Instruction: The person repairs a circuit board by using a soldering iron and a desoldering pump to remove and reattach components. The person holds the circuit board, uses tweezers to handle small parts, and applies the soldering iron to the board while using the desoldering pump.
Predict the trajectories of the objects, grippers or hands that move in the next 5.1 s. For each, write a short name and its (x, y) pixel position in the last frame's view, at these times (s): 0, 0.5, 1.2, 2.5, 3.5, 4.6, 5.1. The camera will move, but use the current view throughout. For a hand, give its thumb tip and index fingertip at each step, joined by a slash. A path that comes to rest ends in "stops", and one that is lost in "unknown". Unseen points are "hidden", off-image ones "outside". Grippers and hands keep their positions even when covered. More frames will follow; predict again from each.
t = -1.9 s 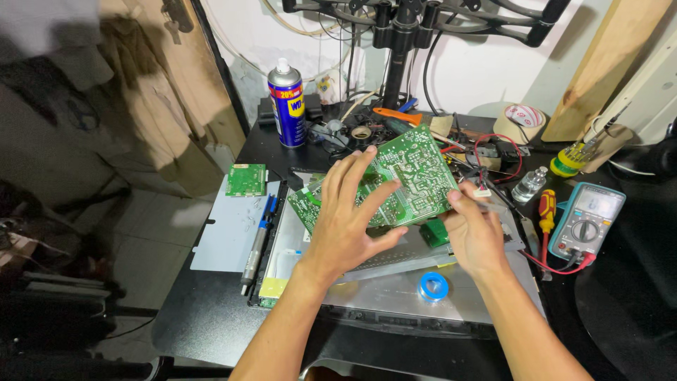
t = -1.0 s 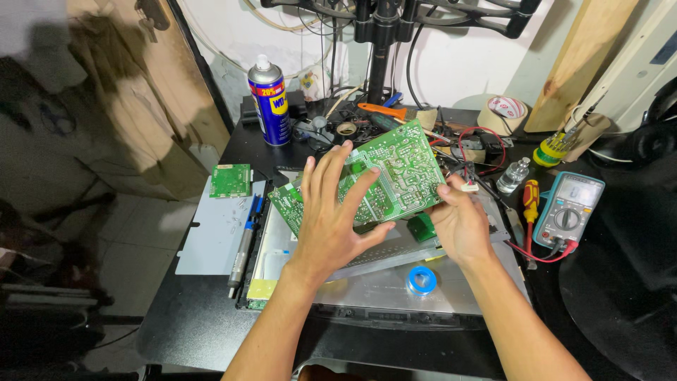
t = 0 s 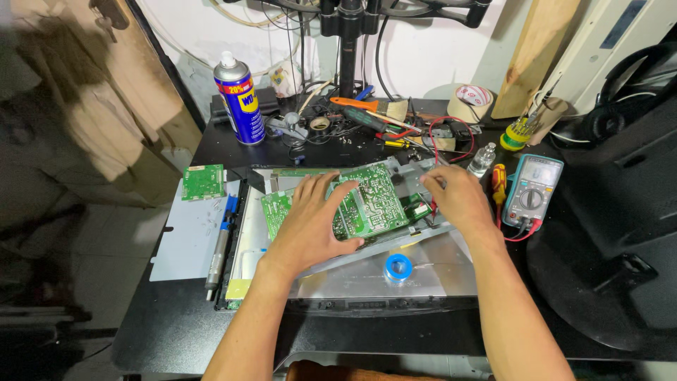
large green and orange circuit board: (338, 205) (339, 209) (309, 210) stops
metal tweezers: (432, 178) (425, 179) hidden hidden (396, 200) stops
soldering iron with white and black handle: hidden hidden hidden hidden (500, 107) (456, 157) (442, 163)
blue solder wire spool: (398, 268) (398, 268) (398, 268) (398, 268) (398, 268) hidden (379, 274)
left hand: (357, 245)/(353, 183) (362, 249)/(354, 183) (641, 220)/(647, 187) outside (279, 155)/(284, 145) (390, 277)/(380, 258) (376, 282)/(380, 274)
right hand: (424, 178)/(430, 177) (416, 189)/(428, 179) outside unknown

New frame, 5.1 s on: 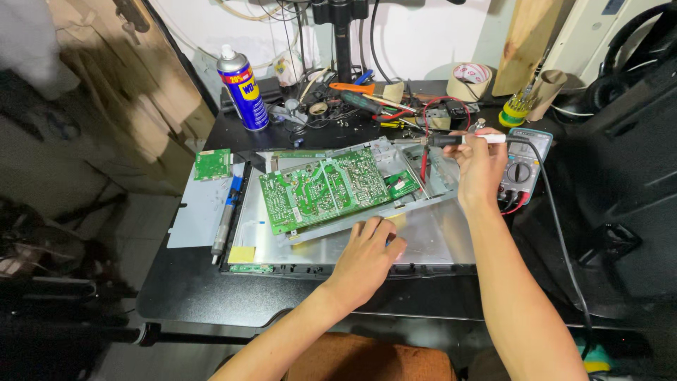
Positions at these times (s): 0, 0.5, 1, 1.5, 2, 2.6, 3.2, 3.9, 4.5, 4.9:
soldering iron with white and black handle: (462, 140) (458, 140) (443, 151) (440, 152) stops
left hand: (392, 257)/(397, 249) (396, 256)/(397, 251) (318, 156)/(321, 151) (326, 171)/(329, 166) stops
right hand: (470, 136)/(479, 131) (467, 137)/(475, 132) (452, 146)/(460, 141) (449, 149)/(456, 142) (441, 143)/(451, 143) stops

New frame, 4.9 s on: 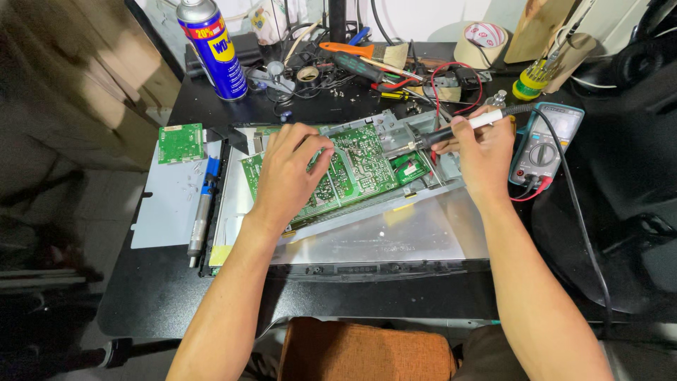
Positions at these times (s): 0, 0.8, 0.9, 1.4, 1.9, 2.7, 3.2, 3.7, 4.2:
soldering iron with white and black handle: (452, 130) (455, 131) (455, 132) (455, 133) (453, 133) (452, 134) (454, 134) (463, 121) (453, 132)
left hand: (330, 155)/(326, 147) (333, 158)/(330, 152) (334, 160)/(331, 152) (335, 163)/(333, 157) (335, 163)/(334, 157) (338, 165)/(338, 160) (334, 161)/(333, 154) (306, 156)/(312, 140) (257, 135)/(261, 117)
right hand: (458, 118)/(471, 119) (462, 117)/(478, 115) (462, 117)/(477, 115) (460, 118)/(474, 116) (458, 119)/(471, 120) (458, 119)/(471, 120) (460, 120)/(474, 118) (475, 109)/(480, 112) (460, 119)/(465, 120)

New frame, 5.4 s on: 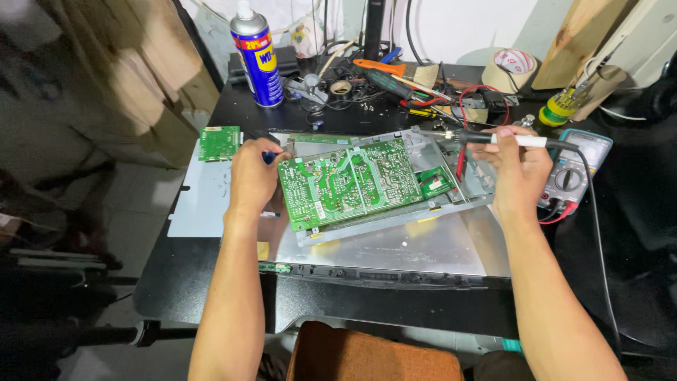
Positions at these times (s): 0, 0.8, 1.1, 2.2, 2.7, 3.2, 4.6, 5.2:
large green and orange circuit board: (349, 184) (352, 180) (354, 183) (334, 139) (344, 147) (350, 150) (343, 140) (364, 131)
soldering iron with white and black handle: (490, 138) (498, 128) (493, 131) (503, 125) (498, 132) (498, 128) (489, 130) (492, 134)
blue solder wire spool: (270, 158) (287, 163) stops
left hand: (286, 154)/(276, 151) (371, 221)/(363, 161) (363, 221)/(362, 162) (284, 132)/(375, 123) (292, 158)/(388, 142) (302, 162)/(387, 142) (299, 130)/(369, 126) (355, 181)/(344, 120)
right hand: (506, 131)/(504, 130) (506, 130)/(506, 121) (496, 138)/(499, 123) (492, 137)/(499, 125) (485, 139)/(493, 123) (483, 139)/(489, 123) (475, 142)/(474, 123) (477, 151)/(480, 128)

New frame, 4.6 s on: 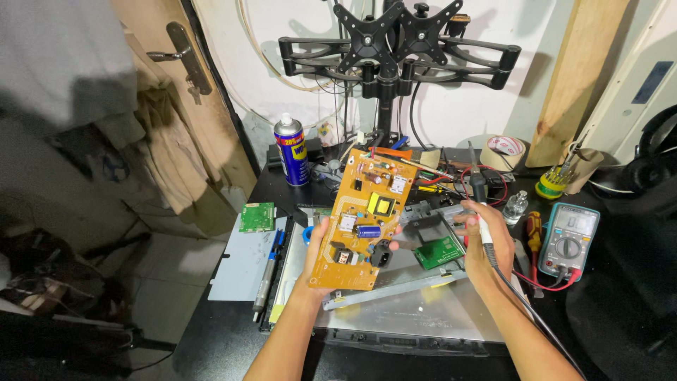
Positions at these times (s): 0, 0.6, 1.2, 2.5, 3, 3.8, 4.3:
large green and orange circuit board: (363, 220) (380, 214) (404, 238) (404, 237) (394, 220) (343, 215) (351, 220)
soldering iron with white and black handle: (481, 207) (485, 210) (492, 212) (488, 213) (500, 211) (474, 221) (471, 221)
left hand: (325, 210)/(381, 205) (372, 251)/(360, 201) (407, 284)/(397, 233) (405, 279)/(398, 238) (396, 264)/(372, 220) (302, 204)/(367, 199) (306, 208)/(375, 206)
right hand: (471, 217)/(468, 201) (474, 224)/(475, 205) (490, 218)/(494, 213) (471, 227)/(491, 213) (501, 225)/(491, 215) (452, 238)/(463, 222) (443, 241)/(457, 224)

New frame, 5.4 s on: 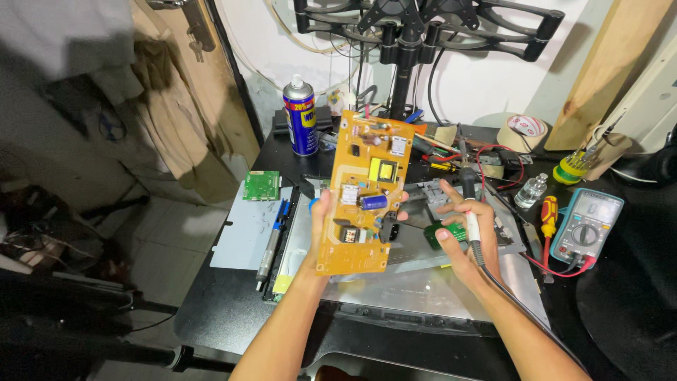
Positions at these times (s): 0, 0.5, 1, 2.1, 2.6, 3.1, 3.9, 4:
large green and orange circuit board: (365, 194) (373, 198) (421, 200) (419, 215) (422, 205) (355, 190) (361, 194) (364, 195)
soldering iron with white and black handle: (471, 206) (456, 211) (482, 219) (501, 206) (493, 203) (484, 199) stops
left hand: (323, 187)/(386, 176) (332, 180)/(398, 177) (410, 253)/(386, 177) (421, 260)/(410, 198) (417, 257)/(402, 193) (316, 181)/(373, 171) (318, 179)/(382, 173) (321, 178)/(385, 172)
right hand: (439, 228)/(459, 210) (416, 252)/(442, 223) (474, 232)/(474, 193) (515, 205)/(463, 190) (542, 204)/(469, 181) (506, 201)/(484, 200) stops

